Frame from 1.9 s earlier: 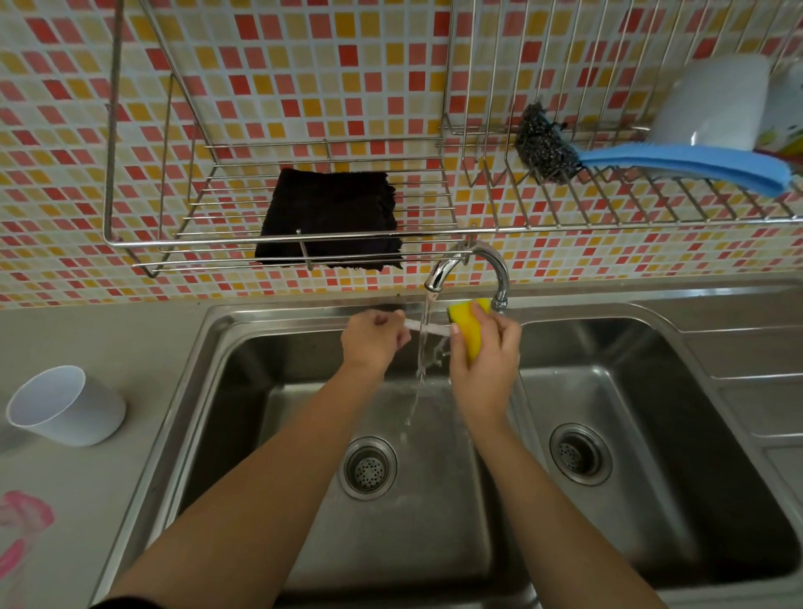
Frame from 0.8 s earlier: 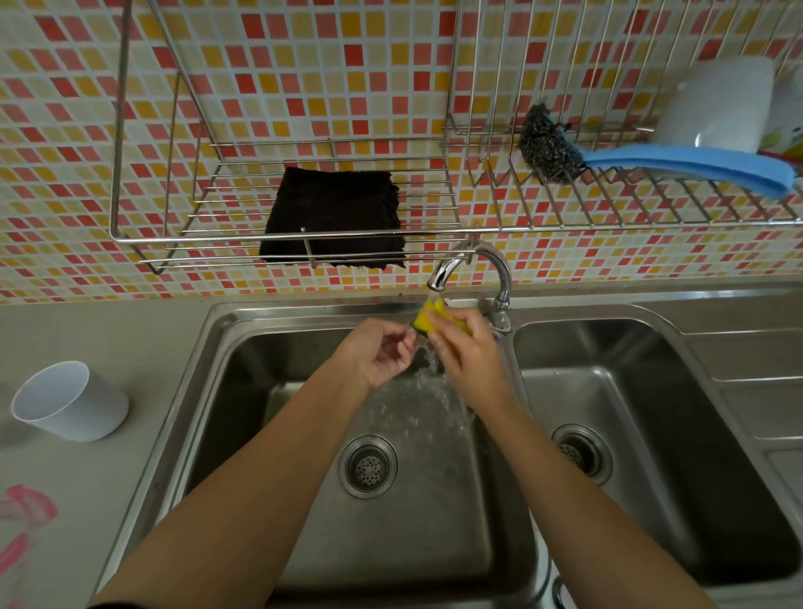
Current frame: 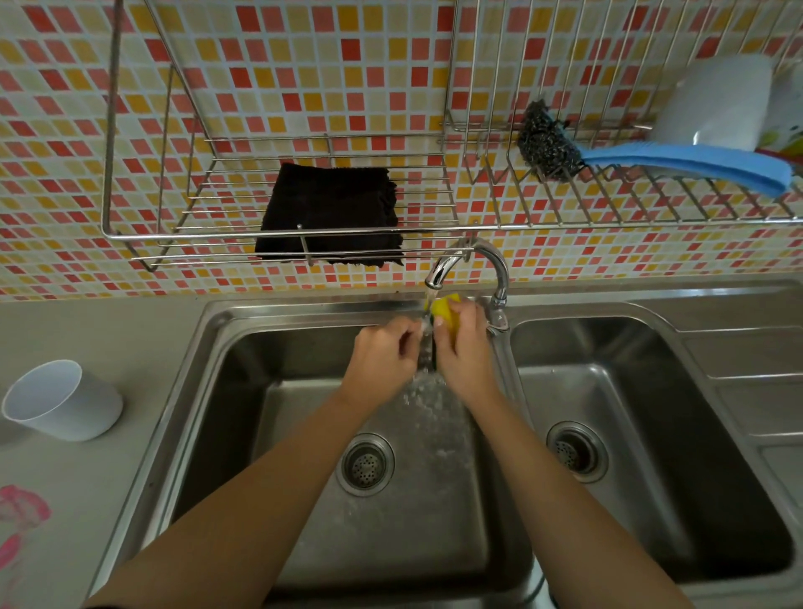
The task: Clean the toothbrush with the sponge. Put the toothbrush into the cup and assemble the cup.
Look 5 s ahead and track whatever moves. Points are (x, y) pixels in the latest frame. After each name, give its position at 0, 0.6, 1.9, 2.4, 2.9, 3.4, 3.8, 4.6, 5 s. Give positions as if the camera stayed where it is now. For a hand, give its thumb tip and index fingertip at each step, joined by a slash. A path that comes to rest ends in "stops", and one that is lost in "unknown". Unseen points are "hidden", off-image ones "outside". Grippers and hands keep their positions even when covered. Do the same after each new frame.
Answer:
yellow sponge with green scouring side: (444, 310) (442, 321) hidden (194, 207) (174, 188) (191, 205) stops
small white toothbrush: (424, 325) (407, 324) (317, 392) (241, 376) (164, 382) (10, 341) (5, 381) (62, 389) (71, 389)
left hand: (417, 329)/(417, 332) (390, 329)/(390, 330) (297, 401)/(295, 404) (199, 391)/(204, 387) (112, 398)/(119, 395) outside outside (7, 368)/(36, 366) (33, 370)/(59, 363)
right hand: (434, 318)/(443, 304) (438, 344)/(456, 300) (397, 369)/(391, 392) (213, 160)/(231, 119) (183, 188)/(225, 158) (49, 263)/(50, 254) (58, 443)/(116, 373) (26, 437)/(93, 373) (25, 436)/(102, 371)

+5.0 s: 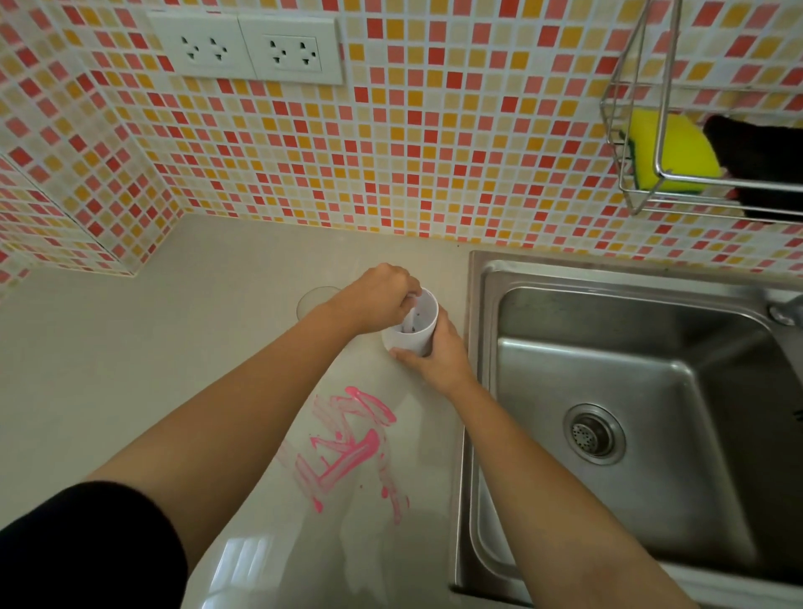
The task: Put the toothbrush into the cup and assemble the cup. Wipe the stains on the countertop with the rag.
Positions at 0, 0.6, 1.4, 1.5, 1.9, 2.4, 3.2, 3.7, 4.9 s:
white plastic cup: (414, 324) (413, 322) (450, 300) (428, 309) (410, 321) (404, 329) (398, 349) (408, 350) (408, 350)
clear plastic cup: (315, 304) (315, 304) (406, 345) (401, 350) (395, 356) (401, 368) hidden hidden hidden
black rag: (759, 166) (759, 166) (759, 166) (759, 166) (759, 166) (759, 166) (759, 166) (759, 166) (786, 134)
left hand: (409, 292)/(414, 289) (298, 303)/(285, 263) (413, 384)/(396, 327) (414, 383)/(396, 327) (413, 381)/(394, 329) (376, 384)/(372, 329) (341, 366)/(352, 315) (602, 186)/(623, 114) outside
right hand: (387, 349)/(424, 302) (388, 358)/(424, 308) (468, 331)/(435, 269) (460, 331)/(416, 278) (438, 334)/(376, 301) (422, 351)/(372, 293) (429, 357)/(376, 292) (760, 241)/(798, 165) outside

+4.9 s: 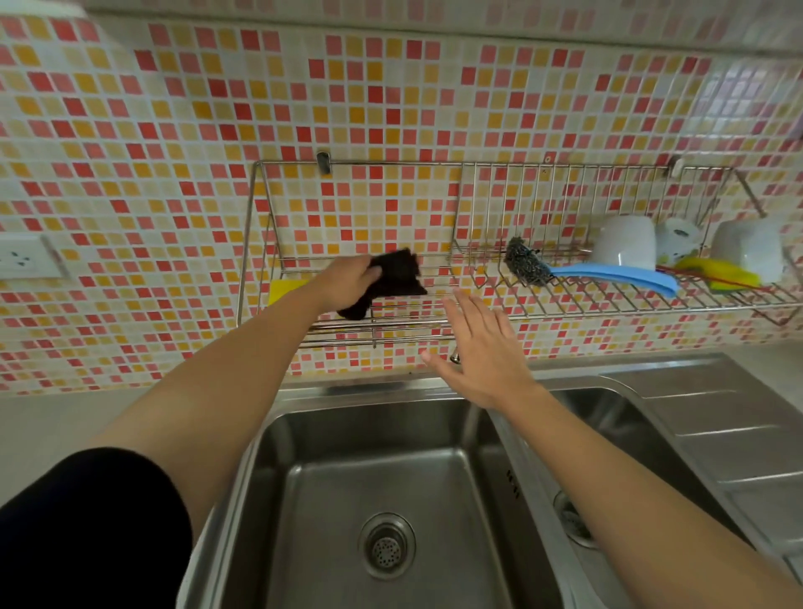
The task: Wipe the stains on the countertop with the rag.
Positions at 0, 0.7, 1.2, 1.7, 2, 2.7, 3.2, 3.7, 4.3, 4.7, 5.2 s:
white plastic cup: (106, 513) (106, 513) (106, 513) (106, 513) (106, 513) (103, 489) (62, 429) (33, 469) (51, 476) (41, 488) (78, 461)
black rag: (385, 281) (43, 455) outside outside outside outside outside outside outside outside outside
left hand: (379, 265)/(374, 273) outside outside outside outside outside (43, 596)/(80, 576) outside outside/(89, 596) outside outside
right hand: (425, 347)/(448, 294) (152, 560)/(184, 503) outside/(162, 579) outside/(165, 579) outside/(158, 578) (86, 534)/(149, 460) (38, 490)/(105, 410) (14, 529)/(82, 439) (28, 538)/(100, 446) (24, 548)/(95, 456) (56, 517)/(124, 433)

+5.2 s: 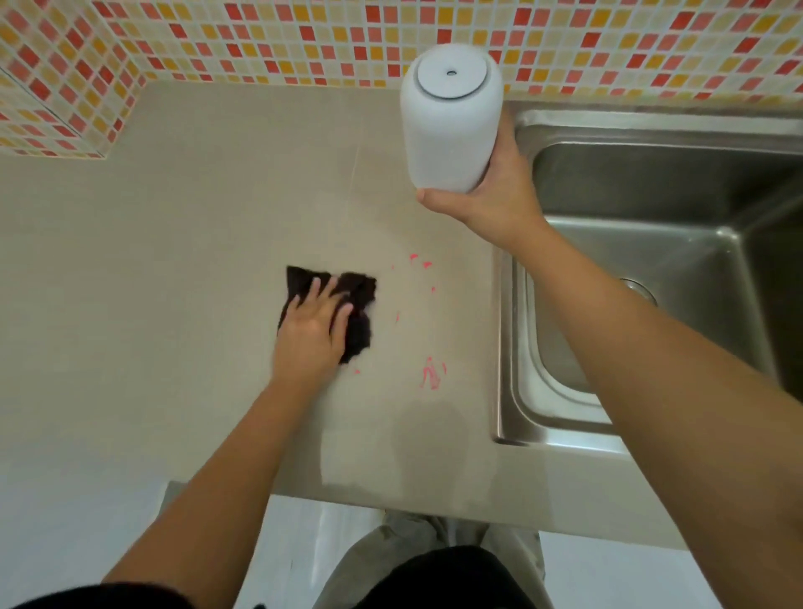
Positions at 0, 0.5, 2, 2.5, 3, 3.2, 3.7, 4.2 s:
white plastic cup: (450, 119) (454, 111) (439, 106) (439, 143) (448, 138) (434, 137) (430, 134) (435, 102)
black rag: (329, 310) (431, 362) (332, 209) (391, 345) (395, 373) (397, 304) (230, 291) (284, 266)
left hand: (346, 300)/(341, 294) (459, 373)/(453, 345) (353, 203)/(346, 192) (413, 379)/(432, 340) (406, 403)/(414, 384) (418, 322)/(416, 309) (265, 289)/(265, 275) (301, 272)/(303, 256)
right hand: (421, 190)/(473, 100) (425, 181)/(476, 97) (409, 175)/(462, 96) (410, 204)/(459, 126) (417, 200)/(466, 128) (404, 200)/(454, 126) (398, 194)/(451, 125) (399, 168)/(454, 94)

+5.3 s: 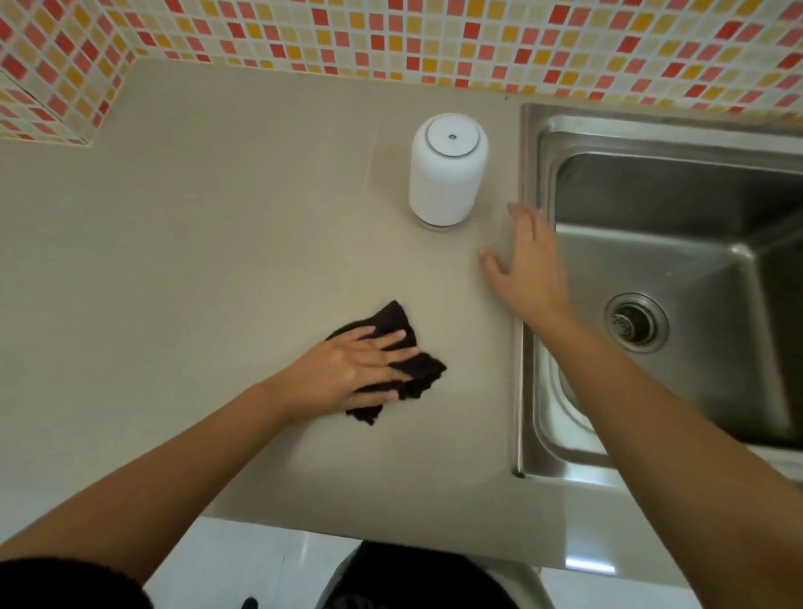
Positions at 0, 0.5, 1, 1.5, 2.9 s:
black rag: (386, 360) (418, 342) (432, 396) outside outside
left hand: (387, 380)/(393, 367) (440, 367)/(442, 350) (455, 392)/(435, 352) outside outside
right hand: (486, 252)/(518, 208) (517, 283)/(532, 251) (550, 284)/(534, 276) outside outside

